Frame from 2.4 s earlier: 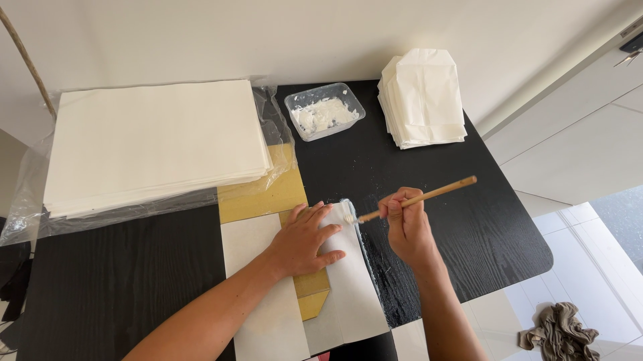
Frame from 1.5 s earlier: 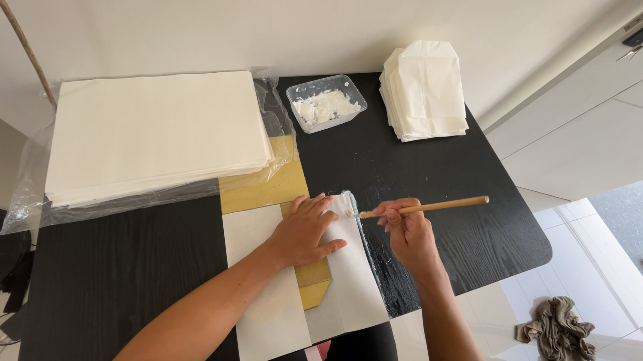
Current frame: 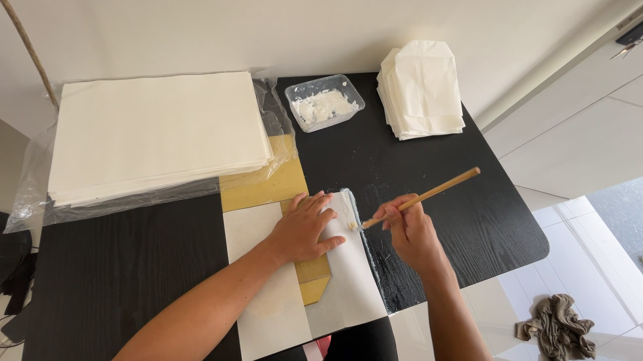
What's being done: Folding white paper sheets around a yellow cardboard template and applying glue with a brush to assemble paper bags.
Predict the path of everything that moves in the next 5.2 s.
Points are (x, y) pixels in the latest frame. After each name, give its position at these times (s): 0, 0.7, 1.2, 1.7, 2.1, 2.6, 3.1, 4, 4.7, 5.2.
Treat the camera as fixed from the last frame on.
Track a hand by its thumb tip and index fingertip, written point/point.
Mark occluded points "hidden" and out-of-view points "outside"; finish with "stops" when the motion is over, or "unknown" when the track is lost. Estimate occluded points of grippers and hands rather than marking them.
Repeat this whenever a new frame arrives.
wooden-handled glue brush: (415, 200) (425, 214) (458, 232) (425, 232) (416, 241) (464, 256) (518, 228) (492, 191) (507, 210) (507, 218)
left hand: (344, 241)/(334, 219) (344, 241)/(335, 220) (344, 242)/(335, 220) (345, 242)/(335, 220) (343, 240)/(334, 219) (344, 247)/(339, 209) (344, 247)/(340, 207) (345, 226)/(330, 189) (334, 218)/(327, 189) (347, 262)/(345, 248)
right hand: (391, 206)/(391, 208) (400, 218)/(399, 220) (417, 233)/(418, 229) (390, 245)/(395, 245) (396, 262)/(396, 267) (431, 274)/(428, 276) (464, 222)/(472, 220) (438, 214)/(448, 206) (455, 224)/(465, 219) (457, 222)/(469, 218)

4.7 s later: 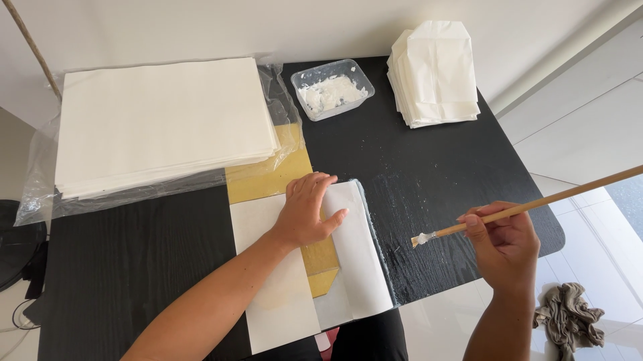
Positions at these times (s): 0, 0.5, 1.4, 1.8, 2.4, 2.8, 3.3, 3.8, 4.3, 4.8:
wooden-handled glue brush: (527, 206) (528, 215) (394, 68) (372, 63) (392, 70) (380, 73) (386, 63) (377, 59) (363, 61) (362, 56)
left hand: (344, 211)/(336, 181) (357, 256)/(355, 241) (349, 226)/(342, 201) stops
right hand: (470, 219)/(481, 214) (474, 217)/(486, 213) (365, 74)/(365, 72) (346, 71)/(345, 71) (364, 71)/(362, 71) (362, 86)/(358, 83) (363, 83)/(361, 79) (351, 81)/(354, 76) (335, 84)/(342, 78) (332, 69)/(335, 66)

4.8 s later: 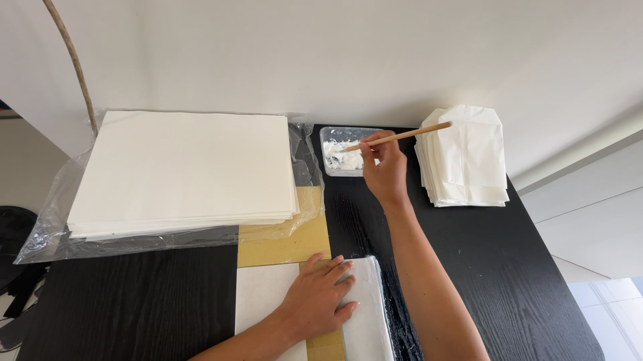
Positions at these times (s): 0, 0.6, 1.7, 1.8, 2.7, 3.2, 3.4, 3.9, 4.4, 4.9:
wooden-handled glue brush: (395, 137) (400, 133) (401, 153) (393, 152) (439, 173) (526, 350) outside outside (477, 352) outside
left hand: (356, 305)/(353, 281) (357, 305)/(354, 280) (358, 309)/(353, 285) (357, 309)/(352, 285) (357, 310)/(355, 281) (370, 347)/(369, 325) (372, 352)/(367, 326) (374, 350)/(369, 319) stops
right hand: (363, 144)/(366, 142) (370, 142)/(375, 141) (369, 156)/(376, 154) (361, 158)/(370, 155) (416, 169)/(417, 167) (441, 335)/(442, 328) (431, 348)/(433, 344) outside (414, 345)/(414, 346) outside

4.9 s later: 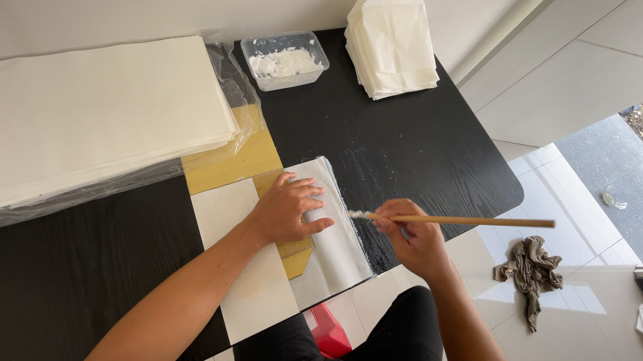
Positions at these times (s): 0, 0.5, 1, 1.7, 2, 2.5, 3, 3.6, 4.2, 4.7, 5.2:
wooden-handled glue brush: (451, 220) (424, 221) (438, 249) (435, 240) (446, 245) (439, 240) (446, 238) (442, 224) (405, 180) (381, 144) (387, 164)
left hand: (335, 225)/(324, 206) (332, 222)/(325, 205) (332, 222)/(324, 206) (333, 221)/(325, 207) (333, 222)/(325, 207) (333, 220)/(325, 207) (334, 220)/(325, 207) (334, 218)/(324, 207) (332, 210)/(323, 207) (330, 207)/(319, 201) (330, 205)/(318, 197)
right hand: (381, 220)/(381, 217) (379, 252)/(380, 249) (372, 237)/(381, 237) (372, 244)/(383, 243) (394, 270)/(400, 270) (384, 266)/(392, 264) (375, 239)/(385, 238) (387, 259)/(394, 256) (350, 203)/(360, 201) (334, 160)/(342, 160) (334, 164)/(344, 165)

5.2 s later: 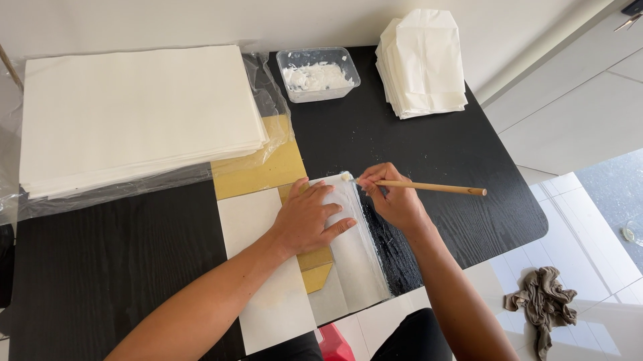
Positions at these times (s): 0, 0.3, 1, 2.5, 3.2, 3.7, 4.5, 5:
wooden-handled glue brush: (414, 186) (432, 211) (459, 258) (406, 163) (437, 231) (460, 250) (419, 174) (402, 148)
left hand: (354, 222)/(340, 212) (354, 217)/(341, 212) (353, 218)/(340, 211) (348, 213)/(339, 211) stops
right hand: (360, 181)/(370, 183) (373, 214)/(383, 215) (408, 296)/(418, 294) (356, 166)/(366, 166) (392, 262)/(400, 263) (410, 291)/(416, 289) (372, 196)/(380, 198) (357, 156)/(366, 158)

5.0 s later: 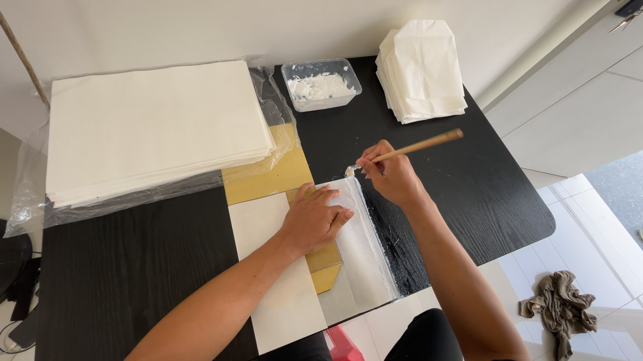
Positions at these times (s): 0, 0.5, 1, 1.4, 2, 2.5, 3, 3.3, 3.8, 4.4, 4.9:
wooden-handled glue brush: (404, 150) (424, 185) (435, 237) (463, 242) (421, 186) (401, 139) (420, 172) (441, 211) (440, 260) (545, 222) (439, 64)
left hand: (353, 213)/(345, 216) (352, 211)/(346, 215) (353, 212)/(344, 213) (354, 211)/(344, 213) (352, 210)/(344, 214) (351, 211)/(344, 216) (352, 210)/(344, 215) (351, 210)/(343, 214) (353, 211)/(343, 212) (341, 202)/(329, 183) (337, 199)/(327, 181)
right hand: (361, 161)/(369, 162) (378, 206)/(386, 207) (400, 274)/(408, 276) (414, 282)/(423, 283) (380, 216)/(387, 216) (361, 164)/(368, 165) (371, 188)/(378, 190) (389, 232)/(397, 234) (407, 298)/(416, 298) (471, 215)/(456, 222) (409, 57)/(406, 62)

